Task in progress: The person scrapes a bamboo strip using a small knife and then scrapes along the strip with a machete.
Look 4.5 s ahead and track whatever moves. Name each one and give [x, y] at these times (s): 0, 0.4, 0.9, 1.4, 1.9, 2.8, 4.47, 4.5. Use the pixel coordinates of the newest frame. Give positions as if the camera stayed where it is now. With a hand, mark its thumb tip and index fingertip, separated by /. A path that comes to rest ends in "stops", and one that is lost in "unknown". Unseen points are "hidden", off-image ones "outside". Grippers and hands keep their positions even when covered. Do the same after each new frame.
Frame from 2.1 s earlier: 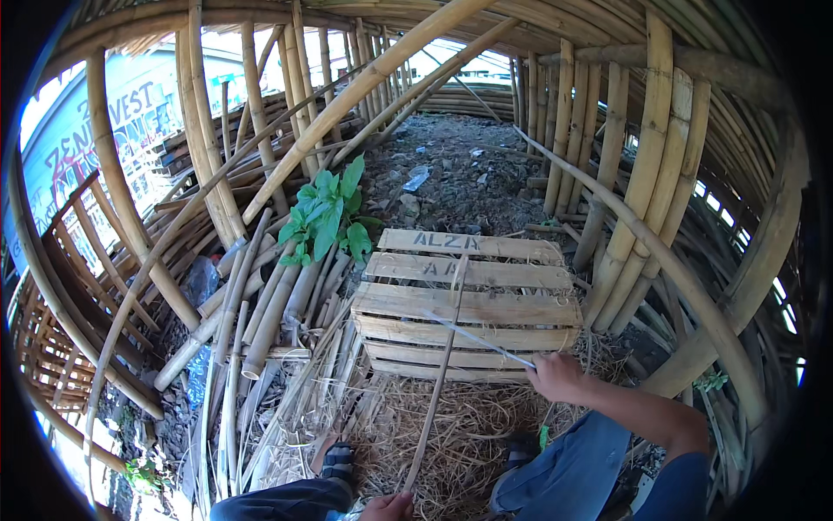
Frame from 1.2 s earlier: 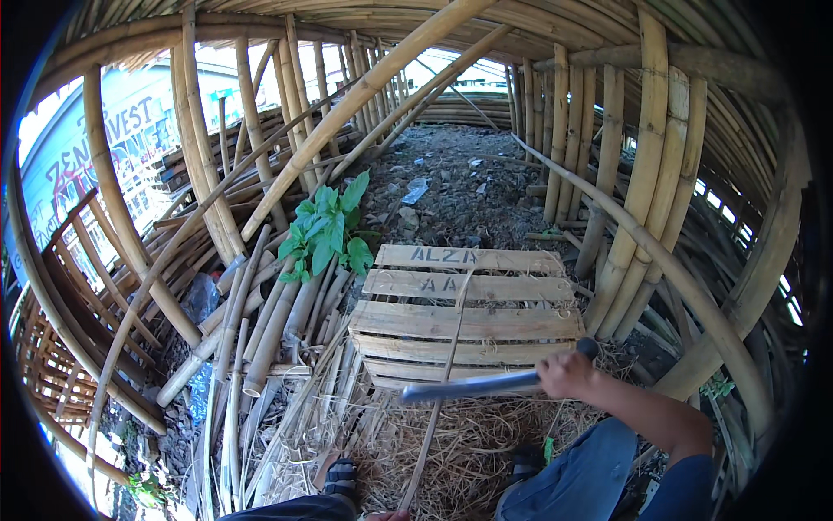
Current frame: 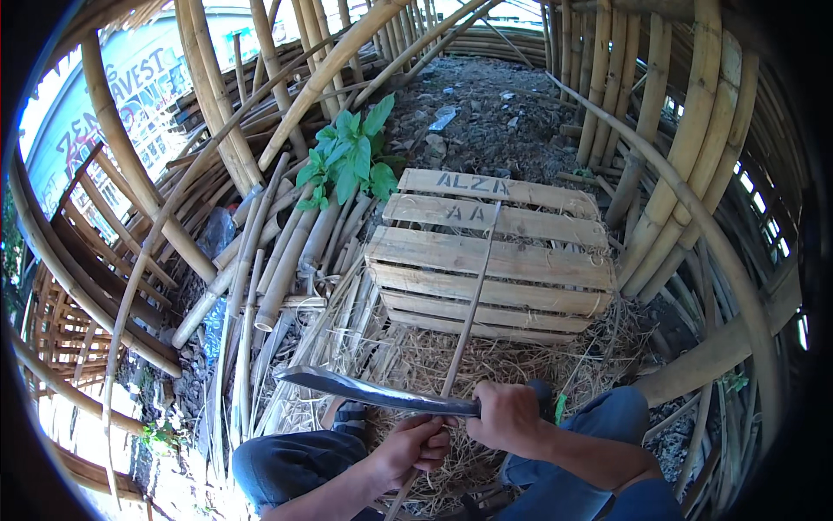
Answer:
machete with a black handle: [404, 400] [399, 408] [412, 394] [451, 353] [481, 319] [443, 370] [507, 293] [496, 305]
thin bamboo strip: [462, 341] [462, 341] [461, 341] [464, 334] [461, 343] [463, 334] [475, 303] [473, 305]
right hand: [474, 412]/[485, 402] [471, 411]/[481, 399] [481, 398]/[489, 385] [505, 363]/[514, 355] [529, 333]/[539, 324] [504, 368]/[511, 361] [552, 311]/[557, 304] [549, 318]/[553, 309]

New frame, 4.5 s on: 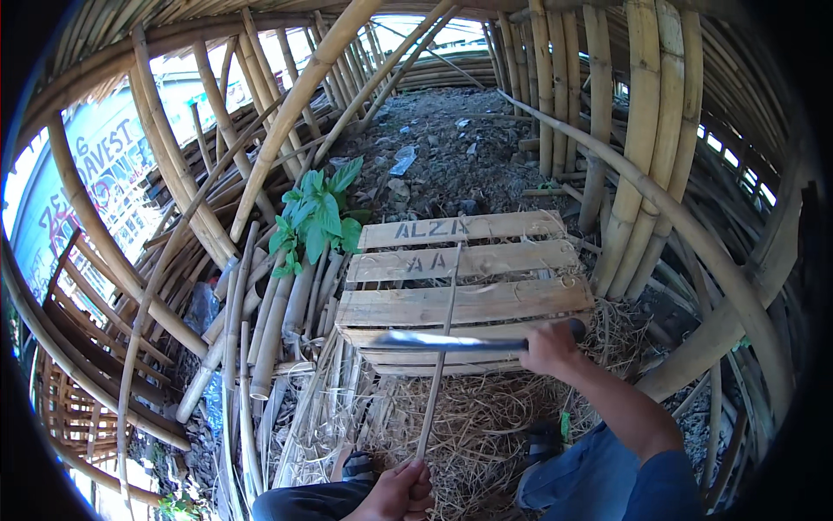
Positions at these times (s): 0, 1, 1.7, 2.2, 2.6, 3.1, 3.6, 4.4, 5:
machete with a black handle: [475, 344] [471, 331] [458, 372] [466, 377] [479, 369] [471, 370] [449, 431] [468, 394] [480, 351]
thin bamboo strip: [441, 357] [449, 357] [448, 359] [452, 357] [452, 358] [452, 361] [454, 360] stops
left hand: [420, 456]/[423, 477] [420, 475]/[422, 496] [429, 503]/[431, 518] [428, 502]/[435, 519] [426, 495]/[432, 509] [429, 490]/[436, 507] [430, 489]/[442, 507] [434, 487]/[442, 504] [438, 488]/[446, 502]
right hand: [531, 346]/[534, 337] [521, 337]/[525, 328] [509, 365]/[516, 355] [522, 363]/[526, 351] [530, 369]/[534, 356] [524, 378]/[532, 370] [510, 401]/[515, 389] [516, 379]/[519, 365] [522, 361]/[530, 355]

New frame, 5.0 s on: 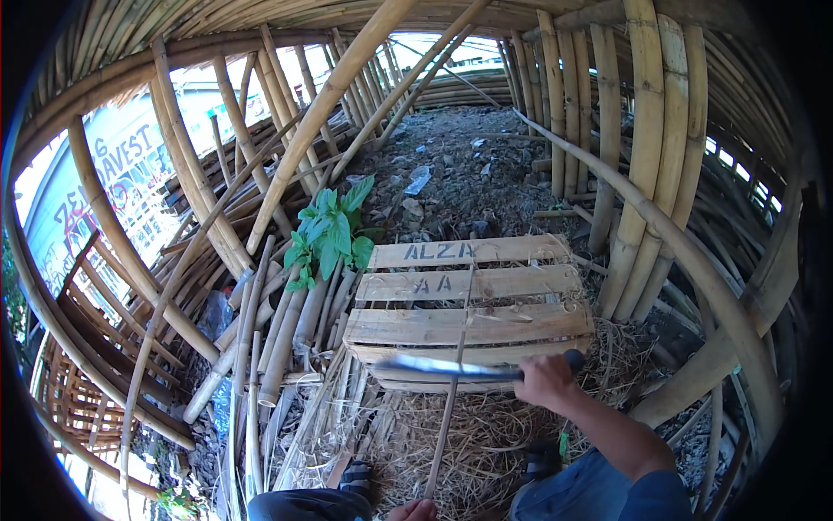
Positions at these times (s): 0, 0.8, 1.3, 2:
machete with a black handle: [479, 371] [485, 412] [515, 322] [510, 340]
left hand: [428, 499]/[434, 512] [423, 499]/[432, 517] [418, 500]/[429, 510] [446, 431]/[463, 437]
right hand: [520, 381]/[528, 376] [531, 382]/[530, 371] [556, 343]/[562, 339] [546, 349]/[553, 344]

